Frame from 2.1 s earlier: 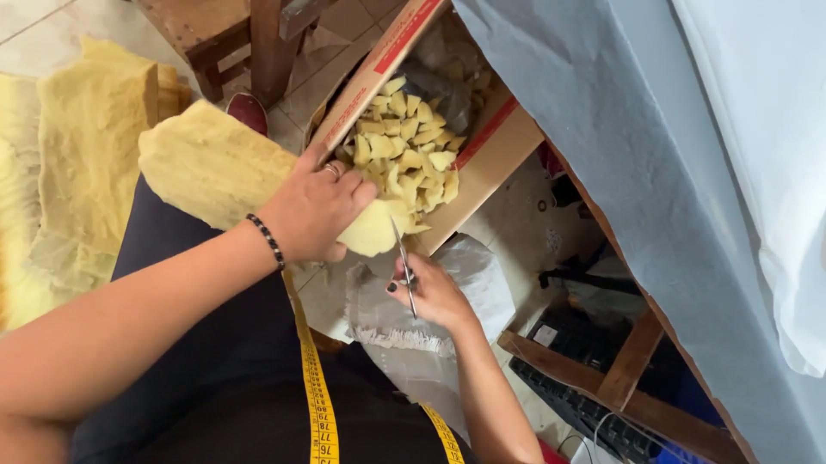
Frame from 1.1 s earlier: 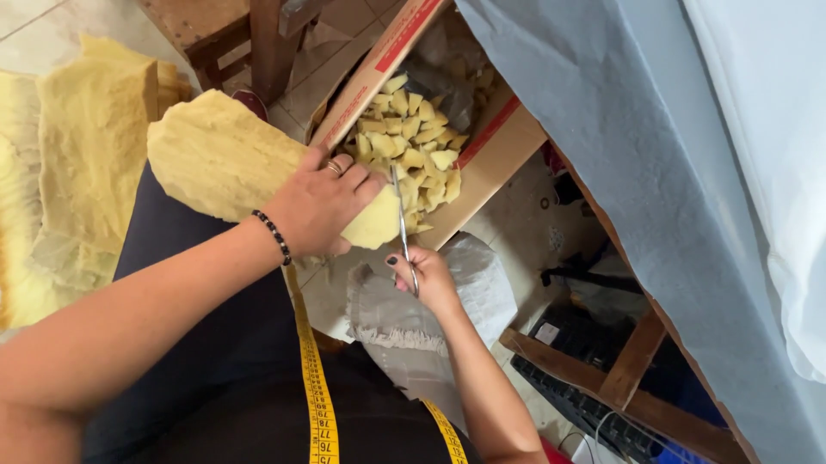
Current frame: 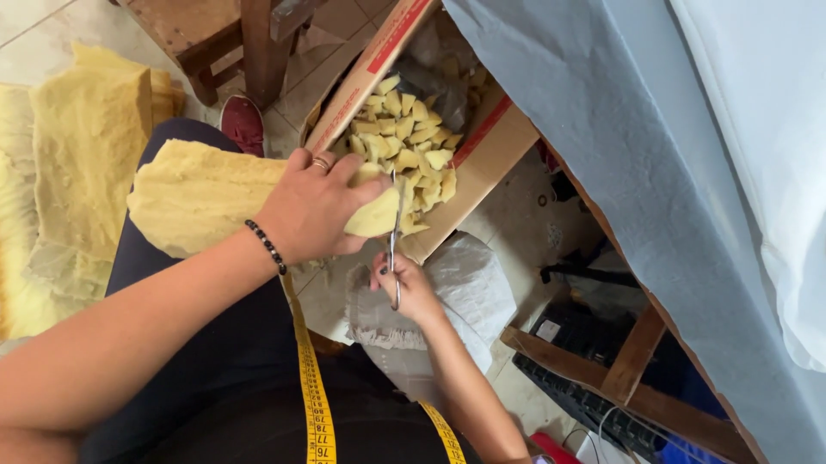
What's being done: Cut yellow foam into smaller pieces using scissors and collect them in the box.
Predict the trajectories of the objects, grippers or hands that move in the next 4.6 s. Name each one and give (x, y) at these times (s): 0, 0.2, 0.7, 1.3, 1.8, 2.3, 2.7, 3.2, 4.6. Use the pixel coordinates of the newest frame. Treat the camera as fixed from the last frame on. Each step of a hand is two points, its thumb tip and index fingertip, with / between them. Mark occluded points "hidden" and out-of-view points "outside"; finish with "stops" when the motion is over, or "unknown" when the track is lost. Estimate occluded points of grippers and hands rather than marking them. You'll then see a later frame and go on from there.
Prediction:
long yellow foam strip: (252, 201) (255, 203) (249, 189) (257, 212) (262, 203) (262, 190) (268, 194) (276, 180) (400, 180)
metal scissors: (394, 240) (396, 237) (407, 233) (397, 228) (397, 224) (403, 251) (397, 242) (399, 232) (490, 253)
left hand: (363, 230)/(376, 189) (361, 241)/(382, 197) (361, 221)/(375, 153) (365, 221)/(367, 165) (364, 216)/(370, 173) (362, 237)/(377, 169) (360, 252)/(381, 189) (356, 242)/(384, 185) (410, 293)/(426, 238)
right hand: (376, 260)/(374, 274) (378, 255)/(377, 272) (391, 259)/(390, 271) (379, 255)/(399, 269) (377, 250)/(391, 266) (391, 278)/(388, 270) (378, 269)/(384, 276) (380, 257)/(389, 272) (430, 274)/(428, 266)

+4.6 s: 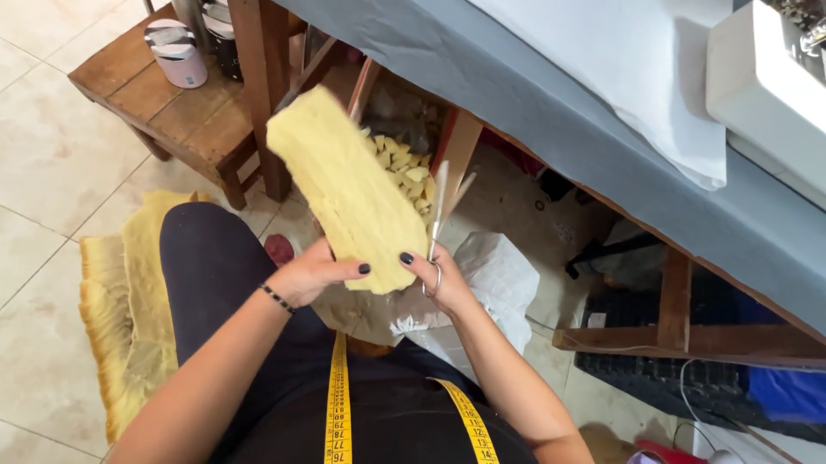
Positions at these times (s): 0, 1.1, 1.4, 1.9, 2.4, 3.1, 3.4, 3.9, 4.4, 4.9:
long yellow foam strip: (348, 191) (377, 236) (363, 273) (352, 277) (353, 271) (348, 264) (350, 268) (355, 264) (356, 283) (357, 283)
metal scissors: (436, 226) (489, 219) (459, 204) (405, 260) (408, 252) (407, 255) (410, 263) (405, 262) (405, 283) (405, 277)
left hand: (379, 268)/(386, 231) (379, 286)/(352, 196) (393, 241)/(373, 203) (376, 238)/(353, 224) (374, 234)/(353, 219) (365, 228)/(342, 216) (362, 231)/(342, 212) (371, 241)/(351, 216) (378, 256)/(369, 221) (374, 247)/(371, 228)
right hand: (394, 254)/(395, 253) (441, 251)/(453, 241) (437, 230)/(440, 220) (389, 279)/(403, 276) (397, 278)/(403, 284) (400, 276)/(410, 297) (403, 283)/(399, 288) (387, 285)/(407, 284) (392, 313)/(415, 307) (393, 306)/(417, 305)

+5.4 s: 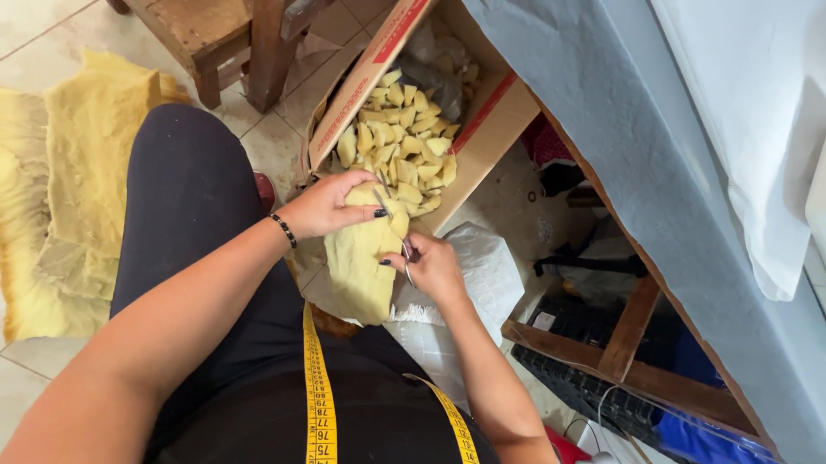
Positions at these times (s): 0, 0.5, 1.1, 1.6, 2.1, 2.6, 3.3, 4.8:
long yellow foam strip: (363, 250) (362, 254) (353, 253) (357, 244) (337, 265) stops
metal scissors: (403, 242) (394, 229) (396, 239) (391, 232) (440, 219) (429, 204) (432, 204) (393, 219)
small yellow foam offcut: hidden hidden hidden (383, 163) (398, 174) (387, 231) (398, 225) (370, 186)
left hand: (379, 211)/(379, 185) (394, 220)/(393, 173) (404, 183)/(409, 182) (384, 155)/(385, 149) (396, 192)/(385, 172) (388, 251)/(378, 221) (390, 239)/(390, 225) (357, 188)/(360, 181)
right hand: (379, 260)/(409, 261) (380, 255)/(407, 265) (384, 254)/(399, 269) (383, 259)/(393, 272) (417, 236)/(414, 237) (384, 240)/(392, 224) (400, 230)/(409, 214) (383, 245)/(389, 263)

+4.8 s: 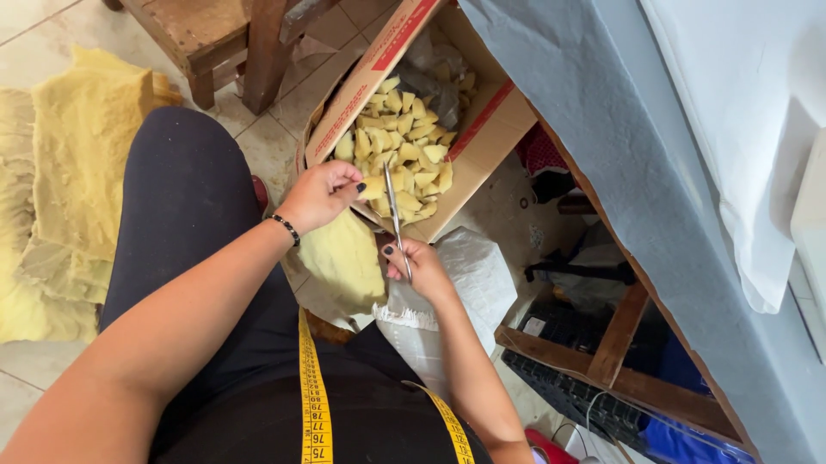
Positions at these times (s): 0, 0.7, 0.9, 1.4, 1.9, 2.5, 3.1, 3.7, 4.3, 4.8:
long yellow foam strip: (342, 259) (342, 259) (342, 259) (338, 242) (382, 216) (348, 259) (349, 255) (353, 256) stops
metal scissors: (395, 222) (377, 215) (376, 208) (380, 242) (414, 258) (402, 260) (400, 238) (408, 234) (418, 249) (412, 238)
left hand: (360, 190)/(363, 183) (360, 189)/(365, 185) (353, 185)/(358, 178) (360, 165)/(358, 147) (387, 215)/(369, 163) (382, 233)/(387, 198) (388, 219)/(387, 200) (400, 213)/(389, 190) (387, 231)/(389, 209) (391, 225)/(395, 205)
right hand: (385, 247)/(389, 265) (364, 233)/(374, 248) (368, 232)/(378, 248) (371, 280)/(378, 258) (384, 257)/(400, 258) (378, 273)/(399, 253) (385, 261)/(397, 272) (391, 254)/(403, 267) (404, 281)/(427, 265) (402, 267)/(427, 270)

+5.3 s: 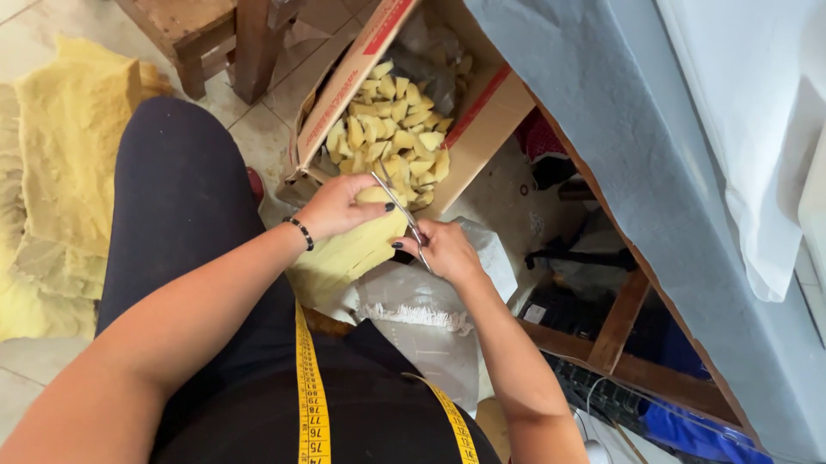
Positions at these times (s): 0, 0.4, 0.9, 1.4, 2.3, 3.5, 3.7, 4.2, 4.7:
long yellow foam strip: (346, 250) (346, 243) (356, 244) (352, 248) (351, 251) (352, 259) (346, 252) (346, 240) (388, 233)
metal scissors: (407, 218) (418, 219) (427, 222) (423, 247) (413, 242) (409, 256) (398, 246) (397, 215) (433, 235)
left hand: (394, 211)/(393, 189) (385, 206)/(381, 183) (395, 217)/(391, 190) (383, 227)/(393, 200) (385, 226)/(391, 203) (381, 238)/(386, 222) (376, 236)/(376, 222) (366, 209)/(373, 193) (391, 202)/(394, 149)
right hand: (395, 243)/(422, 247) (408, 247)/(419, 242) (414, 250)/(418, 235) (415, 277)/(430, 243) (403, 267)/(428, 269) (390, 282)/(416, 265) (391, 267)/(416, 261) (391, 248)/(409, 243) (396, 258)/(412, 237)

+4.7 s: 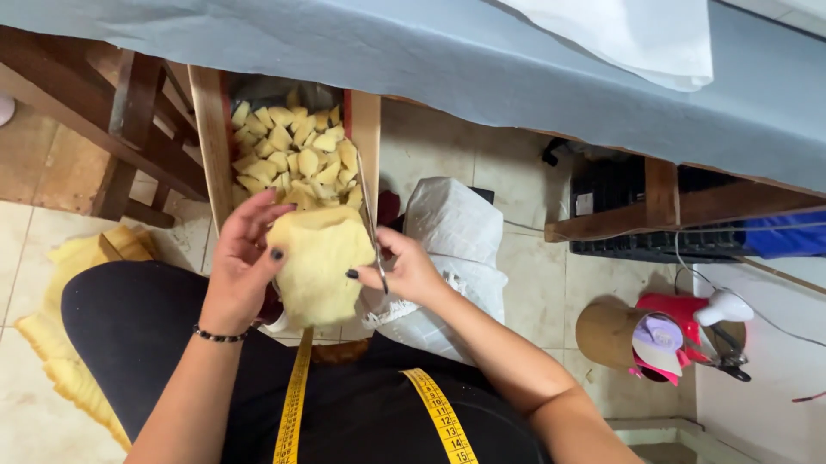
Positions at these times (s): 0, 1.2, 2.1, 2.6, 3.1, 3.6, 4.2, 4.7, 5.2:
long yellow foam strip: (320, 264) (212, 232) (203, 225) (195, 233) (189, 231) (163, 235) (187, 232) (208, 232) (191, 233)
metal scissors: (373, 232) (344, 226) (351, 227) (332, 235) (327, 239) (329, 231) (324, 242) (329, 241) (320, 233)
left hand: (284, 245)/(270, 191) (240, 243)/(233, 239) (242, 252)/(233, 251) (238, 255)/(226, 247) (224, 249)/(211, 243) (200, 252)/(195, 252) (232, 255)/(220, 245) (256, 258)/(246, 248) (228, 248)/(216, 244)
right hand: (350, 276)/(356, 246) (350, 263)/(374, 253) (352, 260)/(359, 255) (333, 268)/(342, 261) (324, 269)/(339, 273) (333, 257)/(337, 267) (319, 272)/(337, 271) (326, 271)/(340, 268) (317, 257)/(339, 262)

